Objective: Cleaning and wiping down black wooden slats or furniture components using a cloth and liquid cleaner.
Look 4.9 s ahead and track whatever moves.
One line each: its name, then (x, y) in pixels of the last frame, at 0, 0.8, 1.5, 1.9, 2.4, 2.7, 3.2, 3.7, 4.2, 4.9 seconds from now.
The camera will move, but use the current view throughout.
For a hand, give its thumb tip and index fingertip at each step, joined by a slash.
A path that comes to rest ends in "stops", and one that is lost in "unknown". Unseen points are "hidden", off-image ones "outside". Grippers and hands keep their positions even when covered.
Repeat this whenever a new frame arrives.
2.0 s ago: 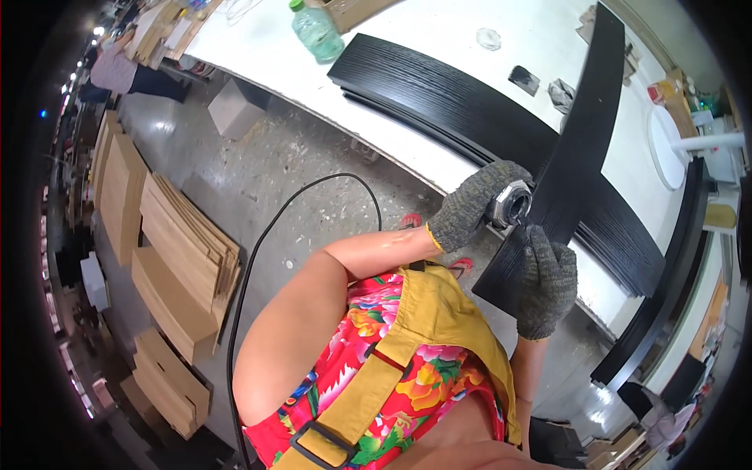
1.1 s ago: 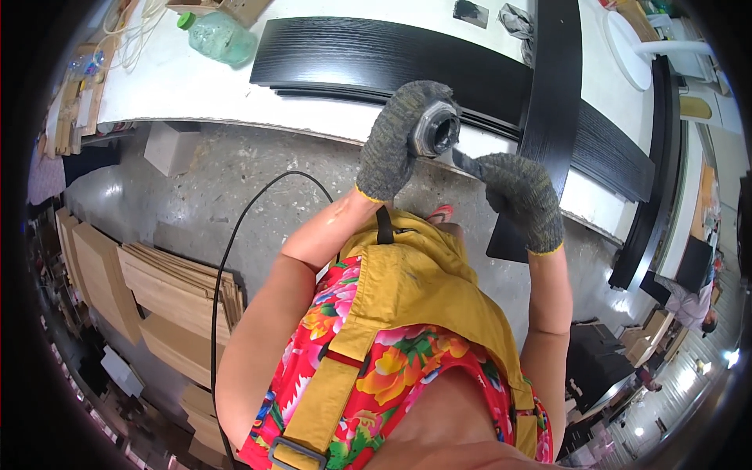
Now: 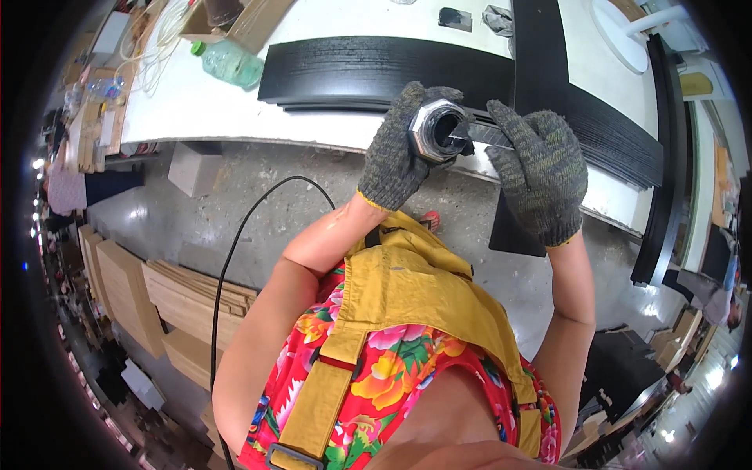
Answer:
small octagonal glass jar of black paste: (438, 130) (398, 53) (406, 56) (387, 46) (377, 37) (382, 40) (387, 39) (377, 29) (402, 14) hidden
thin metal scraper blade: (479, 135) (384, 26) (387, 18) (427, 4) outside outside outside outside outside outside
left hand: (445, 144)/(449, 111) (373, 16)/(385, 10) (387, 42)/(394, 15) (352, 13)/(384, 12) (342, 12)/(370, 7) (342, 17)/(371, 12) (342, 18)/(371, 11) (386, 26)/(374, 5) (373, 2)/outside (348, 69)/(343, 36)
right hand: (499, 149)/(491, 111) (420, 53)/(401, 30) (430, 42)/(406, 18) (454, 24)/(450, 20) outside outside outside outside outside outside

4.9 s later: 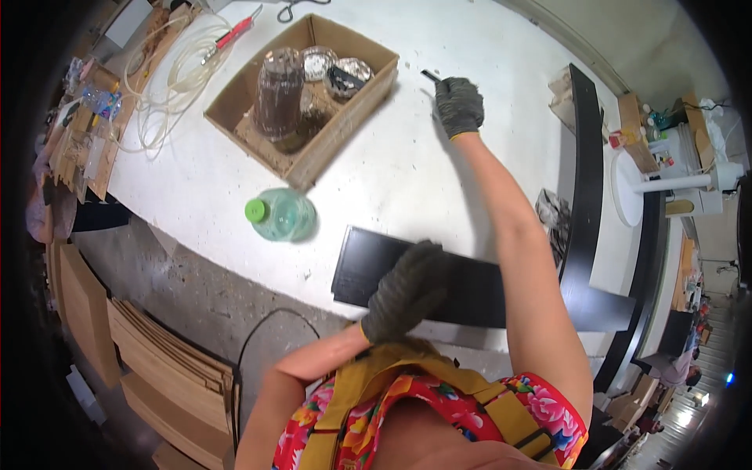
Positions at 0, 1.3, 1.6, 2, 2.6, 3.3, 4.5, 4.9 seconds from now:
stained white-grey rag: (553, 220) hidden (501, 217) (578, 289) (555, 407) (599, 292) (545, 363) (534, 378)
curved black wooden slat with screw holes: (586, 217) (586, 217) (586, 217) (586, 217) (586, 217) (543, 297) (541, 291) (541, 291)
left hand: (438, 293)/(442, 256) (429, 287)/(438, 257) (424, 278)/(430, 246) (481, 279)/(480, 221) (532, 399)/(542, 390) (568, 254)/(578, 234) (569, 247)/(577, 225) (569, 242)/(576, 221)
right hand: (440, 84)/(446, 87) (534, 211)/(536, 208) (504, 194)/(508, 186) (552, 309)/(566, 281) (565, 408)/(575, 396) (584, 256)/(584, 250) (548, 374)/(552, 360) (538, 391)/(543, 376)

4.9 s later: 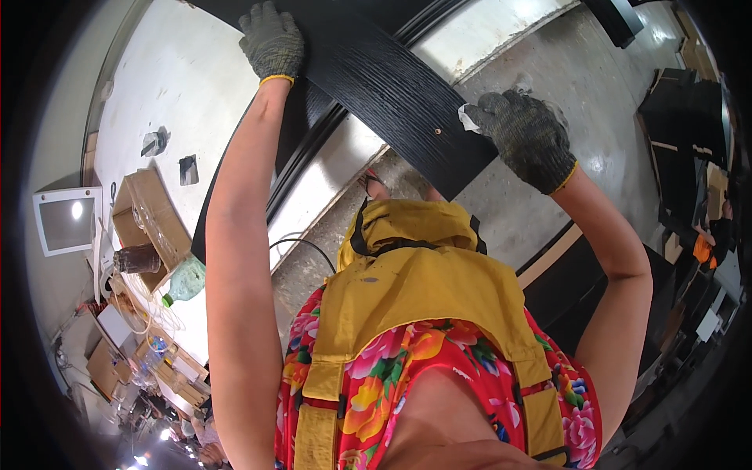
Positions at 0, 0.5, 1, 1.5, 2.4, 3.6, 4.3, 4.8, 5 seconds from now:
stained white-grey rag: (470, 117) (496, 142) (539, 198) (539, 177) (555, 182) (459, 118) (431, 101) (386, 82) (421, 121)
curved black wooden slat with screw holes: (341, 59) (341, 62) (337, 57) (423, 51) (423, 51) (357, 66) (336, 77) stops
left hand: (286, 15)/(268, 2) (284, 14)/(266, 2) (276, 19)/(262, 3) (520, 188)/(525, 137) (421, 82)/(411, 44) (339, 55)/(333, 26) (328, 53)/(274, 36) (315, 65)/(275, 38) (315, 62)/(275, 37)
right hand: (493, 125)/(472, 104) (516, 155)/(497, 134) (559, 174)/(550, 155) (541, 171)/(540, 149) (597, 187)/(593, 170) (468, 133)/(461, 114) (419, 69)/(408, 44) (389, 86)/(378, 71) (427, 125)/(417, 110)

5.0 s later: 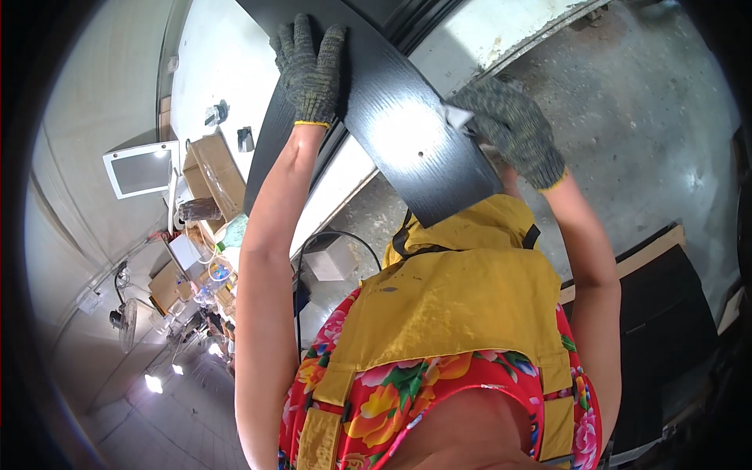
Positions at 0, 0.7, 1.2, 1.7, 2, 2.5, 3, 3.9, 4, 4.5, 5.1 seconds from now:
stained white-grey rag: (458, 117) (431, 103) (478, 160) (520, 174) (439, 106) (438, 166) (375, 79) (546, 189) (547, 184) (519, 169) (481, 123)
curved black wooden slat with screw holes: (356, 65) (354, 81) (357, 87) (353, 91) (358, 85) (345, 98) (335, 88) (341, 84) (337, 85) (299, 94) (299, 94)
left hand: (345, 44)/(302, 21) (386, 179)/(375, 159) (399, 162)/(410, 157) (387, 156)/(396, 153) (390, 151)/(402, 142) (383, 170)/(405, 149) (398, 200)/(404, 172) (392, 177)/(393, 156) (390, 178)/(392, 157) (485, 227)/(462, 148) (397, 163)/(366, 92)
right hand: (468, 121)/(452, 105) (422, 87)/(406, 70) (488, 169)/(470, 153) (527, 169)/(505, 140) (445, 118)/(432, 96) (457, 160)/(439, 145) (391, 77)/(375, 64) (556, 178)/(560, 155) (559, 173)/(567, 148) (494, 153)/(519, 105) (476, 115)/(489, 55)

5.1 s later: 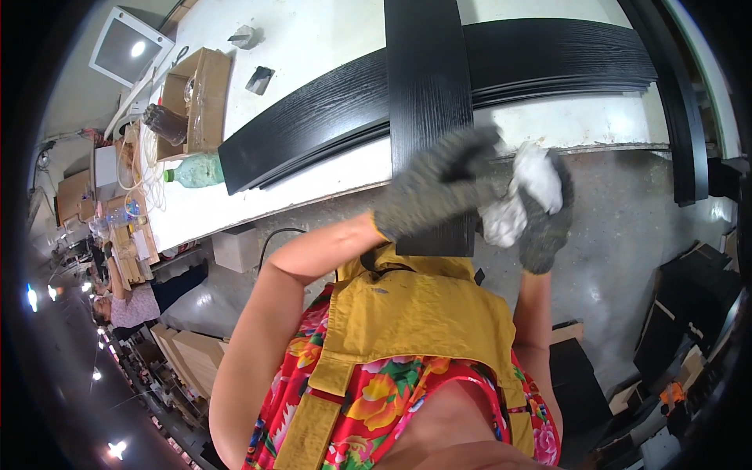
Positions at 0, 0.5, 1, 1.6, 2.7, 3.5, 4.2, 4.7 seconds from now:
thin metal scraper blade: (240, 38) (240, 38) (240, 38) (240, 38) (218, 53) (462, 182) (486, 147) (480, 142)
stained white-grey rag: (524, 190) (449, 80) (498, 262) (544, 223) (540, 223) (558, 114) stops
curved black wooden slat with screw holes: (428, 70) (435, 105) (424, 96) (423, 78) (423, 78) (423, 78) (426, 118) (431, 121)
left hand: (485, 189)/(489, 127) (419, 52)/(419, 22) (405, 52)/(405, 26) (258, 100)/(229, 88) (233, 49)/(240, 41) (447, 156)/(456, 167) (440, 89)/(451, 71) (442, 96)/(457, 72)
right hand: (524, 184)/(551, 152) (460, 98)/(455, 70) (506, 271)/(508, 249) (572, 216)/(573, 198) (581, 201)/(586, 190) (537, 150)/(533, 117) (503, 177)/(499, 157) (501, 169)/(491, 151)

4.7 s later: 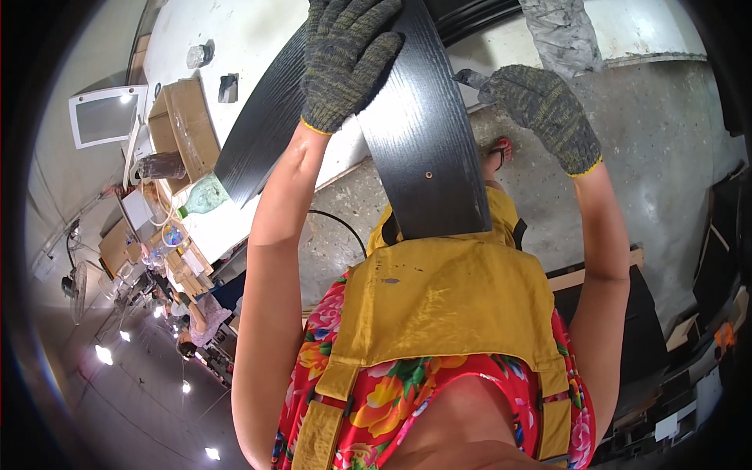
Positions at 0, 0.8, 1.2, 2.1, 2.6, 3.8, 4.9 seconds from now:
thin metal scraper blade: (469, 79) (463, 75) (473, 93) (461, 52) (462, 51) (460, 57) (465, 93)
right hand: (508, 104)/(488, 85) (504, 96)/(487, 75) (517, 113)/(499, 91) (501, 74)/(479, 59) (493, 65)/(478, 57) (487, 80)/(480, 59) (493, 118)/(476, 89)

